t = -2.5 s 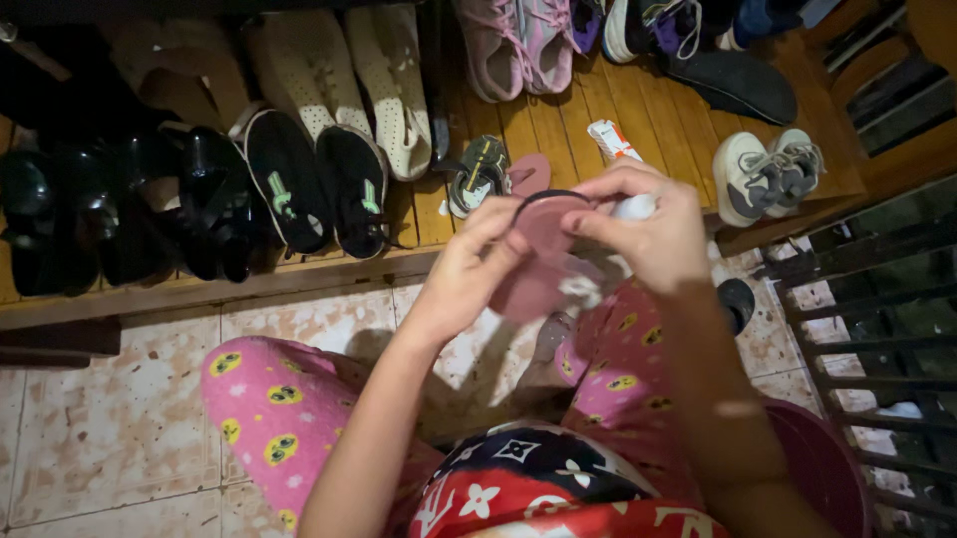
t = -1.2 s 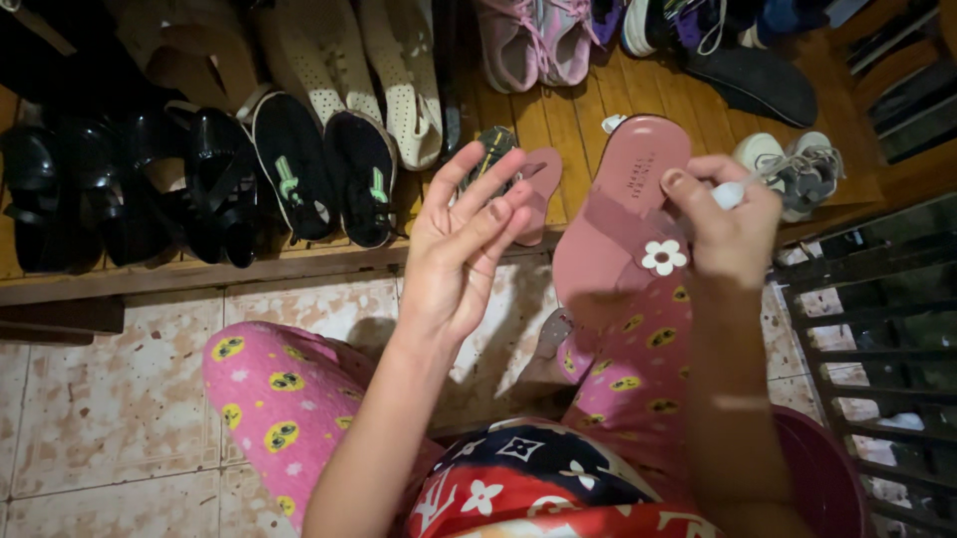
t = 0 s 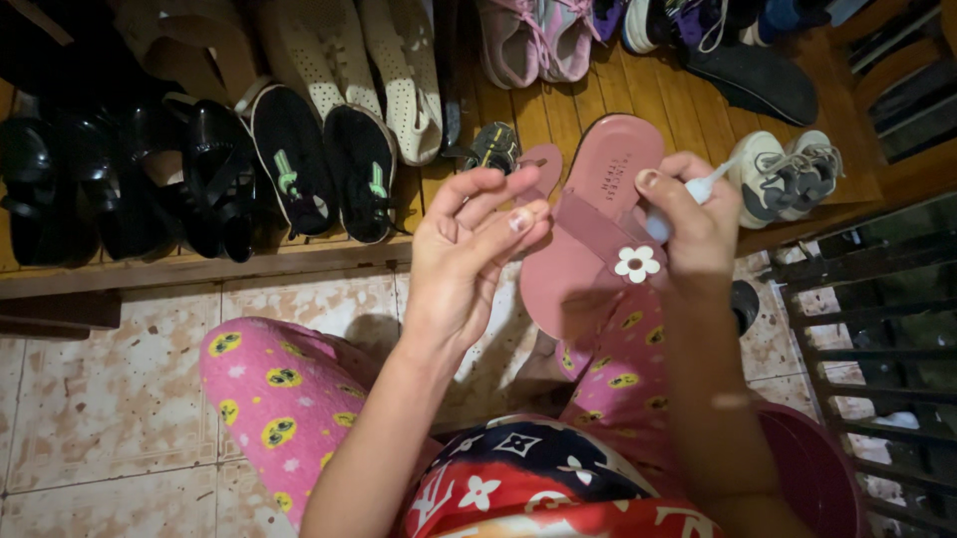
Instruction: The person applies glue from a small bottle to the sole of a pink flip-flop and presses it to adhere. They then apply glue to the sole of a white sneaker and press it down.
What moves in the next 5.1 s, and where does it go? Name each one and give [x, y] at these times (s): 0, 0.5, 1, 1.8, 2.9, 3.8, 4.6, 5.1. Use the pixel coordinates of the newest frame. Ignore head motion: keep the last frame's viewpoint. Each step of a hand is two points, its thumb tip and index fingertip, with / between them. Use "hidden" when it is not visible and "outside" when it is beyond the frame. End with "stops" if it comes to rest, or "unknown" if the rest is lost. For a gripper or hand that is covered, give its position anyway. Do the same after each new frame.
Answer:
pink flip-flop with white flower: [594, 227] [592, 226] [576, 222] [600, 207] [653, 203] [597, 214] [545, 206] [605, 262]
small white glue bottle: [691, 194] [688, 193] [665, 190] [661, 190] hidden [664, 193] [667, 202] [693, 235]
left hand: [515, 219]/[499, 176] [520, 229]/[494, 195] [555, 262]/[546, 221] [561, 257]/[556, 254] [578, 270]/[564, 256] [558, 237]/[546, 210] [528, 215]/[561, 224] [544, 254]/[567, 267]
right hand: [648, 175]/[656, 187] [647, 172]/[652, 185] [625, 172]/[626, 178] [644, 163]/[640, 157] [699, 163]/[683, 145] [641, 166]/[631, 168] [620, 186]/[630, 142] [648, 233]/[650, 209]

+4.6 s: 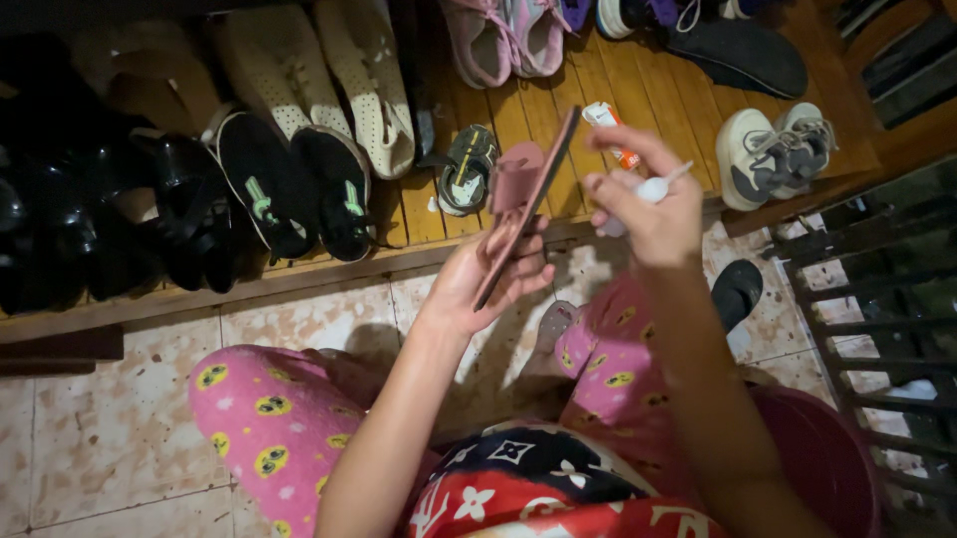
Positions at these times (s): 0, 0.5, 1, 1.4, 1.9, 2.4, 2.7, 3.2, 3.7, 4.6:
pink flip-flop with white flower: [523, 206] [590, 259] [675, 139] [666, 137] stops
pink flip-flop with white flower: [516, 185] [516, 185] [516, 185] [566, 178] [544, 192] [506, 272] [497, 290] [477, 287] [462, 301] [469, 292]
small white glue bottle: [643, 196] [676, 226] [709, 175] [630, 214] [597, 222] [570, 272] [564, 290] [567, 274] [553, 293] [562, 273]
left hand: [506, 217]/[541, 224] [529, 254]/[555, 265] [542, 253]/[504, 205] [547, 247]/[539, 227] [507, 275]/[504, 245] [515, 271]/[489, 210] [512, 276]/[499, 219] [482, 228]/[463, 210] [462, 207]/[467, 217] [486, 285]/[469, 223]
right hand: [594, 183]/[601, 137] [631, 226]/[630, 201] [694, 154]/[712, 139] [605, 194]/[601, 168] [563, 201]/[563, 174] [520, 289]/[541, 195] [508, 304]/[526, 203] [514, 276]/[520, 207] [525, 304]/[531, 269] [526, 305]/[541, 267]

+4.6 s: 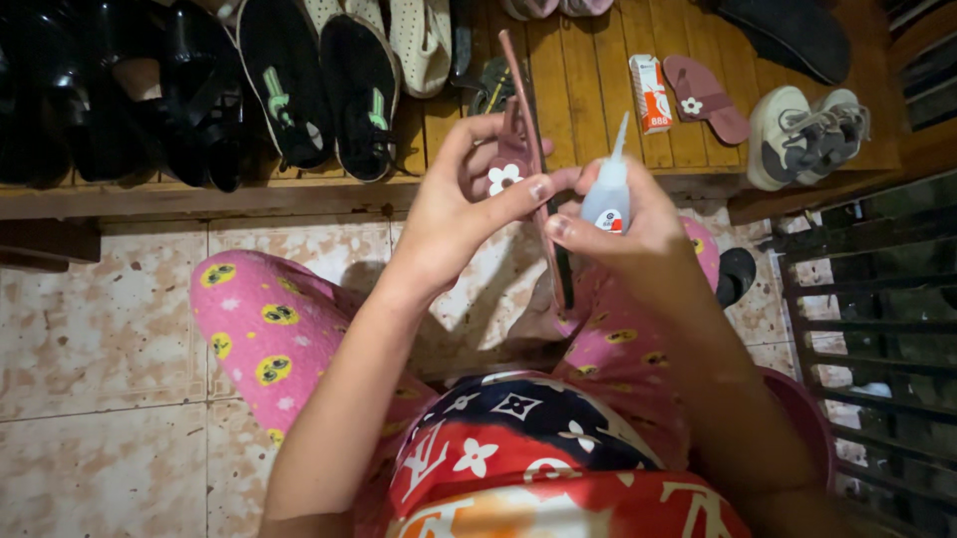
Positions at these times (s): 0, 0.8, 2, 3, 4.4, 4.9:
pink flip-flop with white flower: [532, 176] [527, 175] [550, 133] [573, 129] [560, 141] [564, 107]
small white glue bottle: [607, 194] [599, 190] [671, 189] [667, 214] [713, 168] [741, 167]
left hand: [536, 187]/[519, 126] [536, 186]/[497, 136] [576, 119]/[556, 88] [594, 144]/[578, 73] [587, 151]/[566, 102] [588, 107]/[559, 49]
right hand: [565, 224]/[584, 188] [560, 214]/[576, 182] [659, 214]/[695, 163] [652, 239]/[677, 174] [698, 179]/[734, 138] [739, 183]/[763, 135]

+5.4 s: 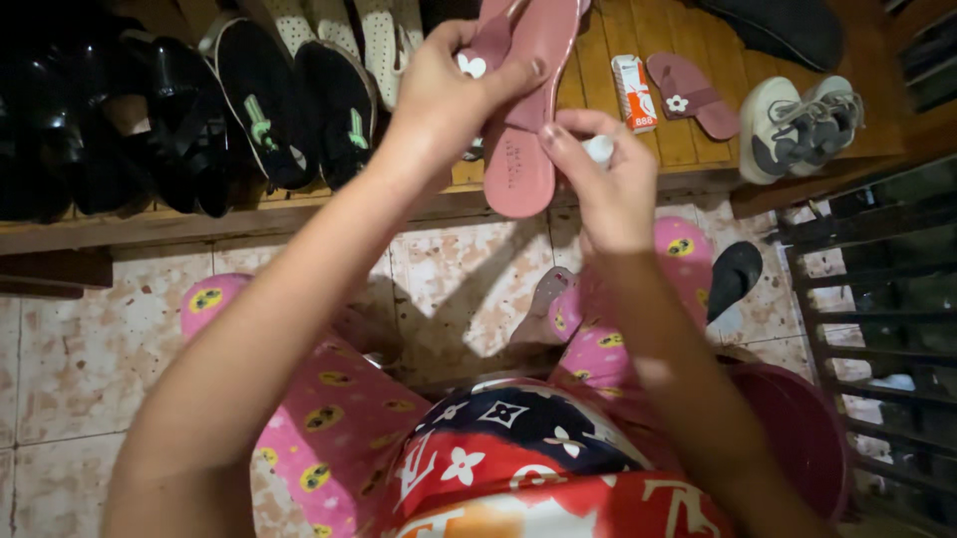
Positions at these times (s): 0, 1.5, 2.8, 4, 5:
pink flip-flop with white flower: [528, 93] [522, 209] [506, 211] [507, 217] [494, 219]
small white glue bottle: [597, 149] [592, 218] [601, 254] [623, 269] [617, 244]
left hand: [535, 62]/[499, 32] [502, 205]/[498, 190] [482, 223]/[464, 200] [480, 215]/[455, 202] [450, 212]/[425, 184]
right hand: [554, 135]/[558, 117] [541, 217]/[550, 201] [536, 237]/[551, 214] [546, 253]/[565, 227] [548, 256]/[564, 217]

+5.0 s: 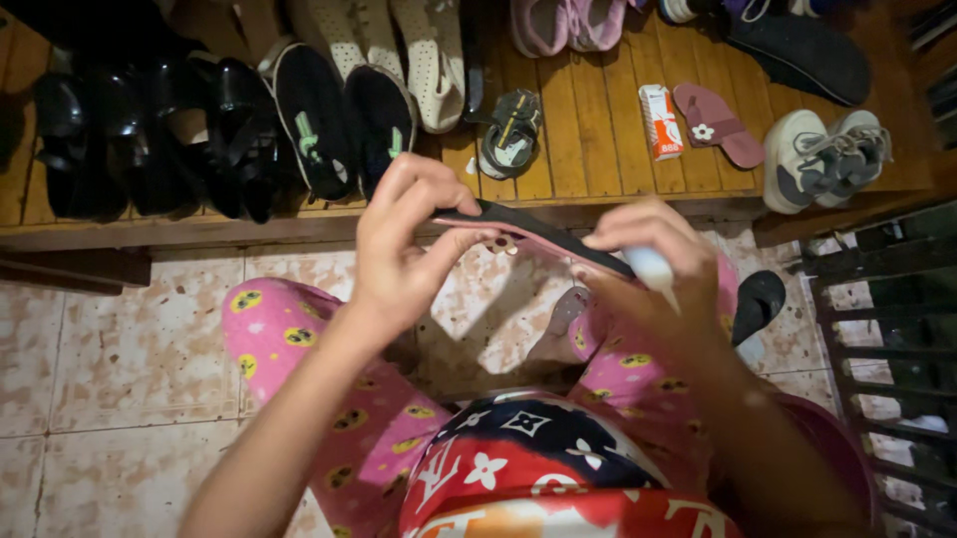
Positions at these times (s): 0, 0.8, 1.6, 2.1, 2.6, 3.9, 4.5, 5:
pink flip-flop with white flower: [531, 239] [513, 264] [520, 262] [521, 263] [520, 267] [533, 269] stops
small white glue bottle: [650, 269] [585, 245] [590, 246] stops
left hand: [489, 231]/[467, 204] [501, 279]/[443, 257] [501, 273]/[443, 251] [503, 273]/[448, 250] [502, 271]/[445, 250] [500, 268]/[443, 241] [509, 274]/[450, 247] [510, 274]/[453, 248]
right hand: [581, 277]/[599, 241] [581, 265]/[577, 209] [591, 268]/[587, 211] [592, 274]/[588, 214] [591, 272]/[585, 217] [602, 265]/[603, 210] [590, 265]/[591, 213] [596, 272]/[596, 221]

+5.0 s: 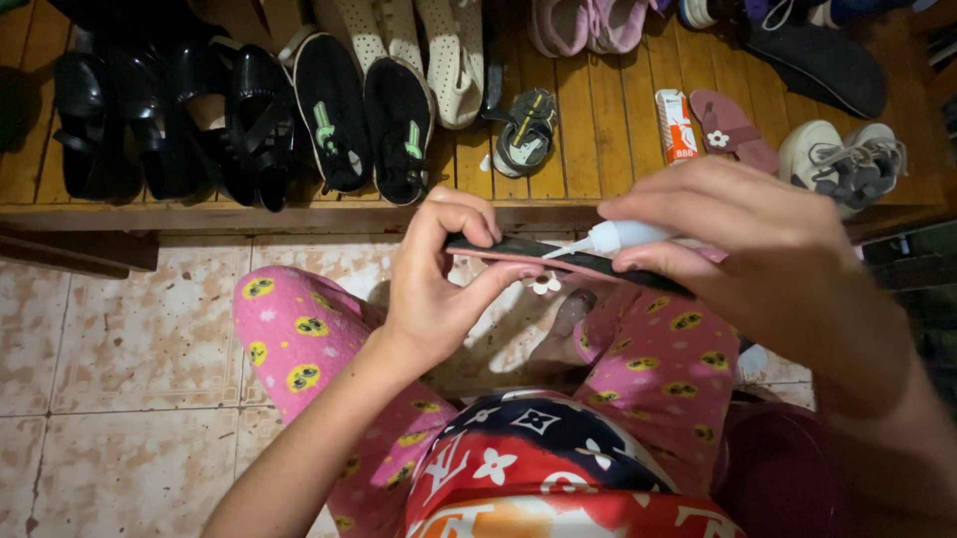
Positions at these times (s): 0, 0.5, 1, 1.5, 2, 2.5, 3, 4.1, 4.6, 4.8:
pink flip-flop with white flower: [559, 263] [562, 267] [532, 271] [539, 242] [546, 240] [561, 253] [559, 251] [526, 265] [507, 221] [508, 221]
small white glue bottle: [622, 236] [693, 206] [639, 238] [708, 168] [665, 240] [662, 244] [658, 239] [652, 221] [606, 284] [608, 282]
left hand: [533, 268]/[479, 239] [538, 266]/[491, 237] [533, 267]/[503, 238] [497, 224]/[467, 204] [486, 225]/[458, 189] [590, 300]/[554, 209] [590, 290]/[552, 204] [487, 236]/[544, 222] [485, 174]/[502, 176] [496, 179]/[502, 161]
right hand: [624, 267]/[626, 216] [642, 248]/[659, 204] [586, 274]/[607, 250] [659, 214]/[630, 169] [612, 230]/[625, 225] [602, 250]/[606, 227] [605, 246]/[603, 221] [620, 251]/[627, 200] [548, 304]/[545, 237] [555, 304]/[544, 240]

